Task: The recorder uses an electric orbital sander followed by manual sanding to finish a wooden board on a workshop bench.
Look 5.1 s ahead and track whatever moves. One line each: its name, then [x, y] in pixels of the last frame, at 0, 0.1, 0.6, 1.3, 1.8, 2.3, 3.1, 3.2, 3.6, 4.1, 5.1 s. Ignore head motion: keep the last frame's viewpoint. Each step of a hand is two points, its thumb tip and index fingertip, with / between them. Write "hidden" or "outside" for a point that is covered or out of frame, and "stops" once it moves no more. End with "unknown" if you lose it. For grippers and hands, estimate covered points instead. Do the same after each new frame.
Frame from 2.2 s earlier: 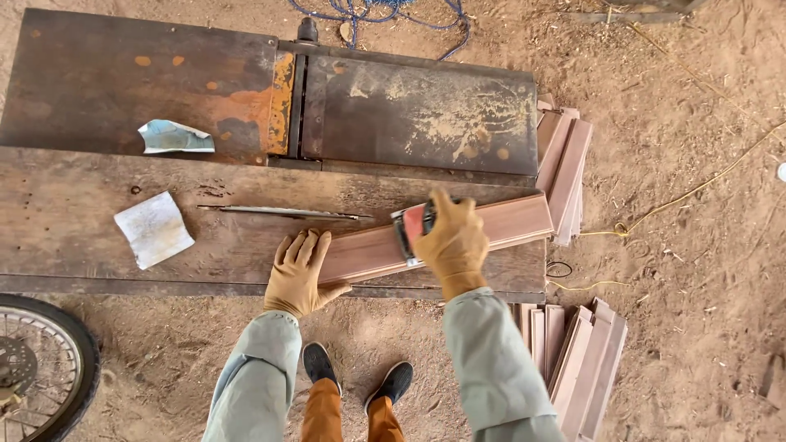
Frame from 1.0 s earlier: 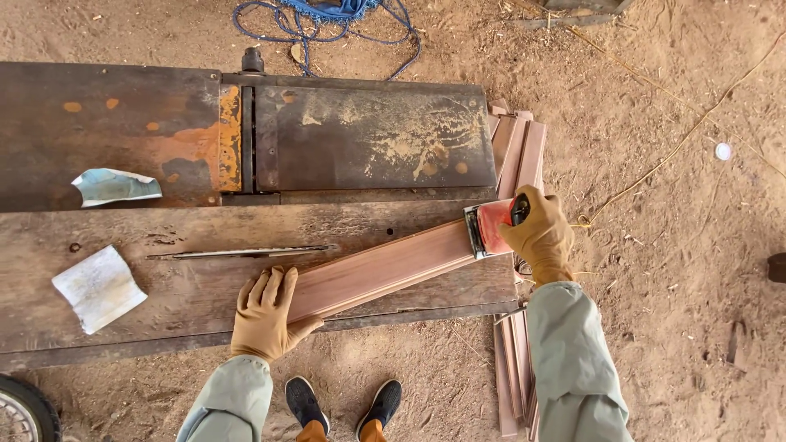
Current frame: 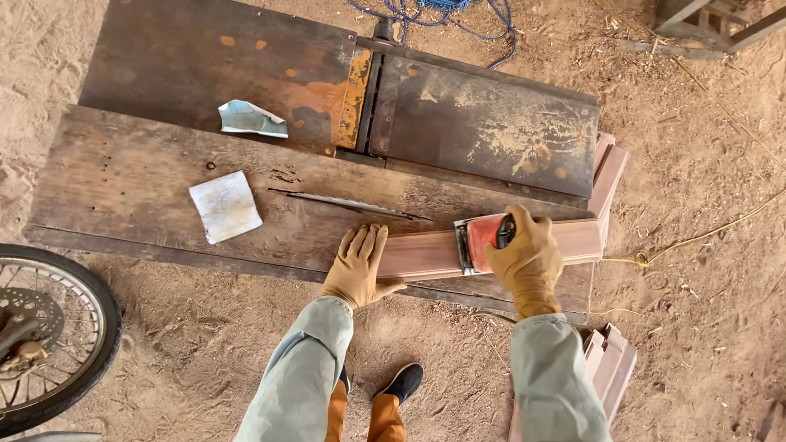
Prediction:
red and black orbital sander: [485, 241] [472, 242] [436, 247] [524, 235] [587, 229] [546, 227] [429, 237] [423, 237] [452, 240] [552, 232] [482, 238]
right hand: [493, 241]/[508, 213] [477, 244]/[492, 214] [440, 247]/[453, 219] [535, 232]/[550, 207] [595, 227]/[621, 200] [555, 227]/[571, 202] [432, 237]/[447, 206] [427, 238]/[441, 206] [456, 243]/[471, 210] [560, 232]/[578, 206] [483, 240]/[500, 209]

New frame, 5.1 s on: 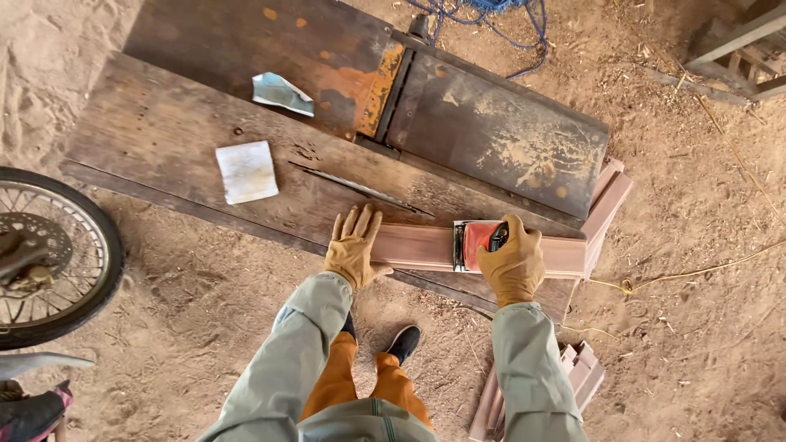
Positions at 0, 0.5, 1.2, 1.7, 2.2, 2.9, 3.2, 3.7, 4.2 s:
red and black orbital sander: [481, 243] [426, 251] [496, 265] [564, 282] [644, 313] [707, 349] [721, 358] [641, 319] [551, 265]
reddish wooden board: [467, 249] [460, 261] [456, 263] [460, 274] [477, 292] [521, 239] [487, 286] [484, 284] [459, 260]
left hand: [391, 271]/[379, 214] [377, 278]/[362, 216] [359, 264]/[359, 221] [476, 296]/[469, 244] [487, 314]/[484, 256] [555, 285]/[537, 267] [498, 288]/[498, 292] [452, 290]/[420, 278] [376, 298]/[365, 231]
right hand: [482, 246]/[504, 219] [418, 241]/[449, 226] [493, 253]/[517, 237] [565, 281]/[585, 255] [646, 308]/[667, 298] [710, 358]/[760, 341] [724, 365]/[777, 356] [649, 326]/[684, 298] [554, 263]/[575, 237]

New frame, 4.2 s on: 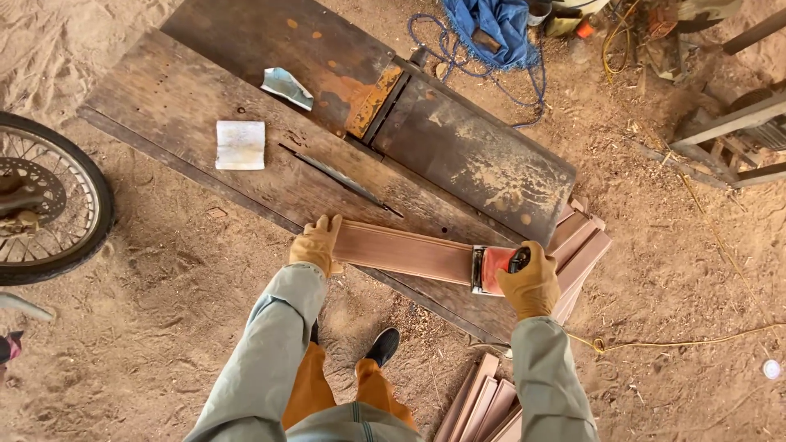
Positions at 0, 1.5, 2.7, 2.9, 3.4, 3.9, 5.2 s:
red and black orbital sander: [499, 269] [370, 229] [491, 251] [471, 247] [371, 235] [383, 240] [521, 260]
left hand: [335, 276]/[337, 213] [317, 231]/[335, 203] [330, 259]/[330, 205] [314, 251]/[337, 208] [327, 256]/[333, 205] [320, 242]/[336, 208] [319, 262]/[327, 208]
right hand: [501, 267]/[522, 246] [370, 220]/[393, 208] [497, 250]/[514, 233] [477, 246]/[494, 227] [370, 228]/[392, 211] [387, 240]/[407, 219] [528, 260]/[546, 243]

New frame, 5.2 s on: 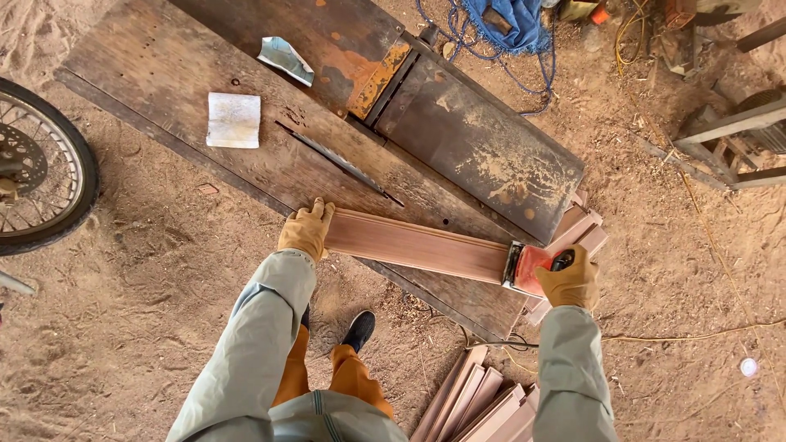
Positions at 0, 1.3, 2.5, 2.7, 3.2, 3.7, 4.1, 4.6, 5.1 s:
red and black orbital sander: [534, 268] [369, 243] [538, 283] [539, 288] [534, 335] [638, 396] [531, 171] [415, 137] [409, 138]
reddish wooden board: [420, 248] [419, 255] [429, 269] [432, 273] [422, 281] [399, 290] [410, 298] [409, 270] [405, 265]
left hand: [323, 257]/[334, 201] [314, 237]/[331, 204] [313, 270]/[336, 217] [311, 264]/[336, 216] [312, 270]/[330, 223] [298, 291]/[314, 241] [304, 280]/[317, 257] [321, 295]/[333, 241] [322, 278]/[337, 230]
right hand: [542, 269]/[562, 253] [357, 230]/[389, 220] [546, 280]/[572, 264] [548, 285]/[574, 270] [547, 336]/[582, 325] [681, 392]/[706, 365] [536, 195]/[539, 157] [419, 147]/[415, 109] [413, 146]/[407, 109]

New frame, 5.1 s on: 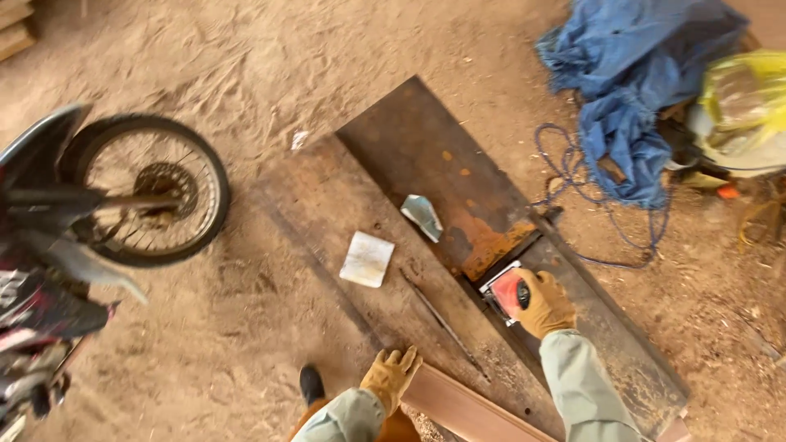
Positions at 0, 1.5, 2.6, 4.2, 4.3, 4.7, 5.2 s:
reddish wooden board: [479, 417] [523, 434] outside outside outside outside outside
white sandpaper sheet: [367, 259] [451, 413] outside outside [513, 424] outside outside
left hand: [396, 399]/[420, 355] [427, 404]/[428, 389] [462, 440]/[496, 403] [464, 438]/[494, 400] [464, 439]/[493, 400] [465, 437]/[493, 397] [466, 431]/[495, 393]
right hand: [514, 306]/[518, 271] [455, 422]/[457, 400] outside outside/[576, 437] outside/[544, 424] outside/[601, 423] outside

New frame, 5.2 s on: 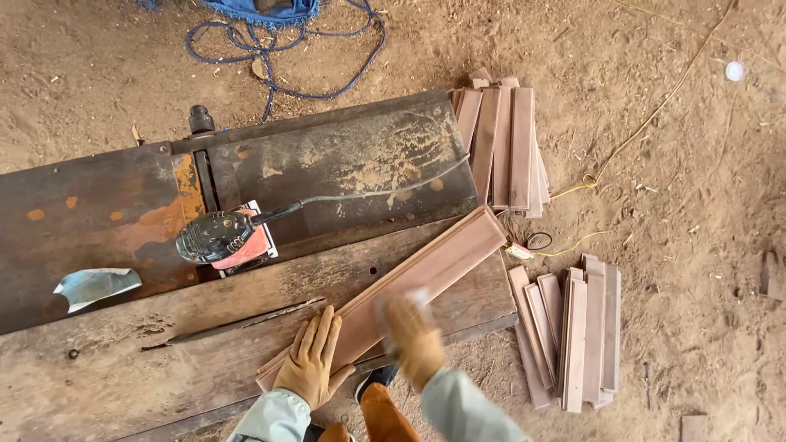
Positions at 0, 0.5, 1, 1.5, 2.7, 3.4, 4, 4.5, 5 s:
reddish wooden board: [384, 301] [387, 292] [390, 296] [392, 294] [396, 287] [399, 290] [390, 286] [396, 290] [389, 295]
white sandpaper sheet: [403, 314] [401, 323] [409, 309] [417, 297] [417, 298] [459, 235] [488, 230] [471, 255] [423, 303]
right hand: [419, 334]/[418, 307] [413, 307]/[406, 304] [437, 270]/[444, 258] [447, 300]/[442, 272] [439, 302]/[440, 296] [443, 271]/[435, 238] [470, 255]/[470, 246] [480, 262]/[474, 243] [442, 315]/[426, 284]

